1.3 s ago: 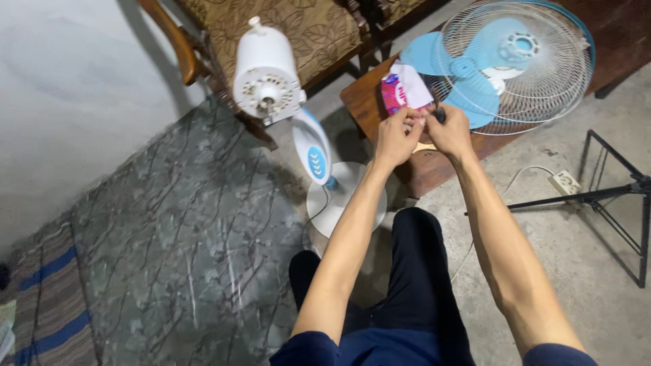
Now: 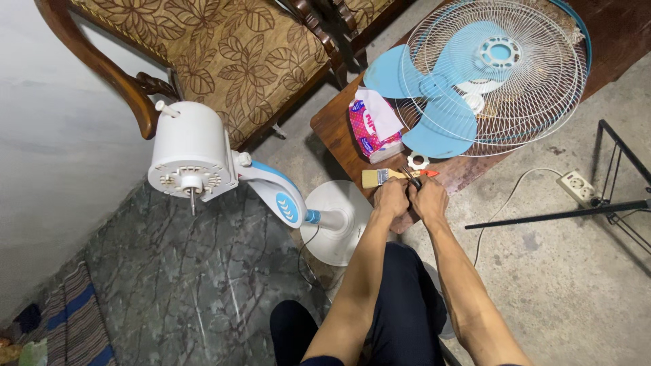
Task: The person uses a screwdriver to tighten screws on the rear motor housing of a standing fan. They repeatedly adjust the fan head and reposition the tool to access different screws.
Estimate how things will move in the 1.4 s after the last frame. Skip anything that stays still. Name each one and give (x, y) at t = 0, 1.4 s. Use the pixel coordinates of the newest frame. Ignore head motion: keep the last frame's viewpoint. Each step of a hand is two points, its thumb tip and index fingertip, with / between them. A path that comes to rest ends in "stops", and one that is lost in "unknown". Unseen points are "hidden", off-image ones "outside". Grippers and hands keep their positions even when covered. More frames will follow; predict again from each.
black-handled screwdriver: (412, 180) (266, 185)
left hand: (405, 193)/(407, 184) (258, 167)/(268, 167)
right hand: (412, 185)/(418, 182) (253, 189)/(256, 181)

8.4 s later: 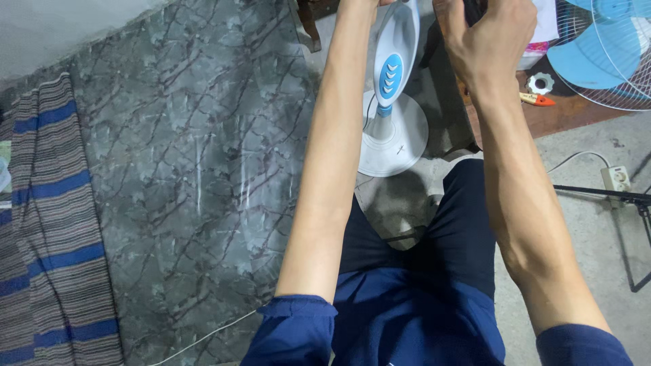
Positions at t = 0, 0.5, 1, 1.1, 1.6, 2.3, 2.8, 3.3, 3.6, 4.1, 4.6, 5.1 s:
black-handled screwdriver: (473, 10) outside outside outside outside outside outside outside outside outside outside outside
white and blue standing fan body: hidden hidden (389, 56) (388, 61) (389, 59) (395, 57) (400, 53) (406, 53) stops

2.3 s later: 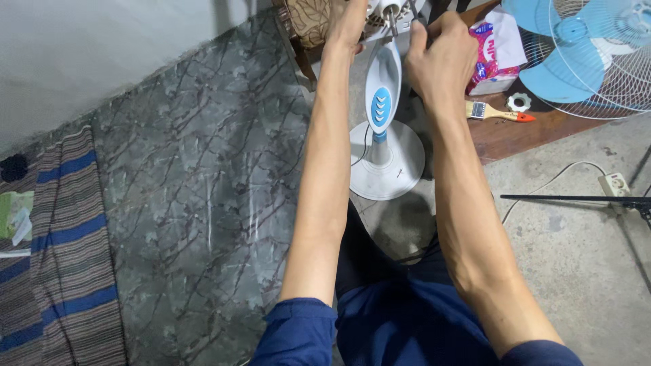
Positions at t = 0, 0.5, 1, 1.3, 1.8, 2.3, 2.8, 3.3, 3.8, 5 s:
white and blue standing fan body: (382, 88) (386, 84) (391, 84) stops

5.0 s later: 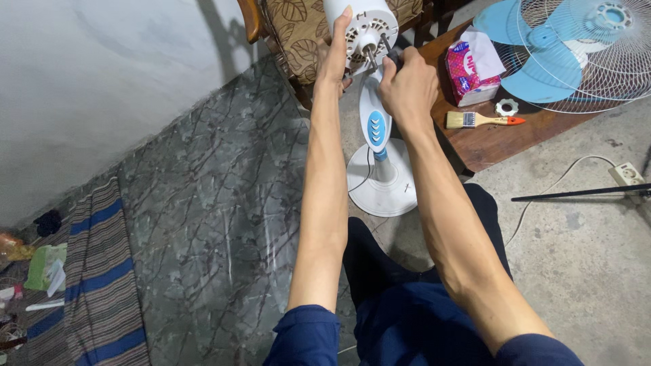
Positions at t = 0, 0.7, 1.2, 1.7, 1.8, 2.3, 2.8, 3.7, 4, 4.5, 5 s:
black-handled screwdriver: (393, 55) (387, 54) (387, 56) (387, 55) (386, 56) (380, 63) (375, 56) (364, 53) (361, 51) (366, 47) (365, 57)
white and blue standing fan body: (374, 110) (374, 112) (374, 113) (373, 112) (373, 113) (370, 115) (369, 118) stops
left hand: (346, 19)/(335, 34) (343, 11)/(350, 40) (351, 18)/(334, 36) (351, 18)/(332, 31) (347, 20)/(349, 35) (339, 14)/(351, 30) (344, 21)/(355, 30) (346, 19)/(346, 37) (350, 21)/(336, 41) (352, 19)/(334, 42) (345, 23)/(343, 39)
right hand: (389, 59)/(399, 66) (384, 67)/(396, 54) (382, 61)/(389, 52) (382, 58)/(390, 55) (382, 59)/(391, 55) (386, 65)/(395, 70) (371, 58)/(384, 56) (359, 63)/(375, 47) (362, 50)/(374, 53) (366, 49)/(378, 56) (360, 58)/(386, 52)

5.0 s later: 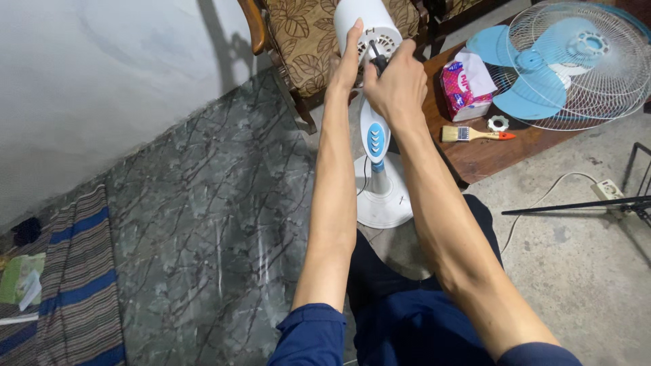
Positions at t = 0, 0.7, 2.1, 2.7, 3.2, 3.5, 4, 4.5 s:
black-handled screwdriver: (378, 59) (376, 53) (434, 38) (493, 113) (474, 153) (465, 157) (460, 159) (498, 118)
left hand: (358, 28)/(352, 45) (360, 30)/(355, 48) (384, 12)/(379, 5) (460, 115)/(457, 114) (459, 152)/(459, 150) (462, 159)/(463, 156) (458, 157)/(459, 156) (466, 112)/(466, 121)
right hand: (374, 60)/(398, 55) (369, 62)/(382, 56) (429, 48)/(441, 31) (483, 115)/(494, 117) (473, 158)/(475, 151) (466, 162)/(468, 156) (465, 162)/(465, 158) (481, 114)/(478, 115)

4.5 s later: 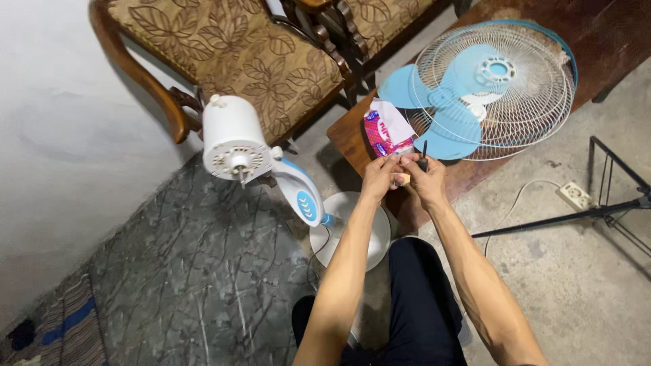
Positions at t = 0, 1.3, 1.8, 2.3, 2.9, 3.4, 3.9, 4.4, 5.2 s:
black-handled screwdriver: (423, 161) (302, 215) (303, 219) (307, 220) (300, 210) (280, 174) (276, 159) (277, 157) (281, 158)
left hand: (395, 156)/(399, 163) (279, 183)/(290, 186) (277, 184)/(288, 186) (283, 183)/(292, 187) (288, 183)/(297, 184) (275, 159)/(283, 157) (275, 153)/(279, 146) (274, 155)/(274, 145) (226, 146)/(245, 141)
right hand: (406, 160)/(404, 160) (294, 220)/(299, 202) (297, 226)/(301, 207) (302, 226)/(304, 208) (302, 221)/(295, 191) (283, 181)/(277, 159) (278, 168)/(274, 149) stops

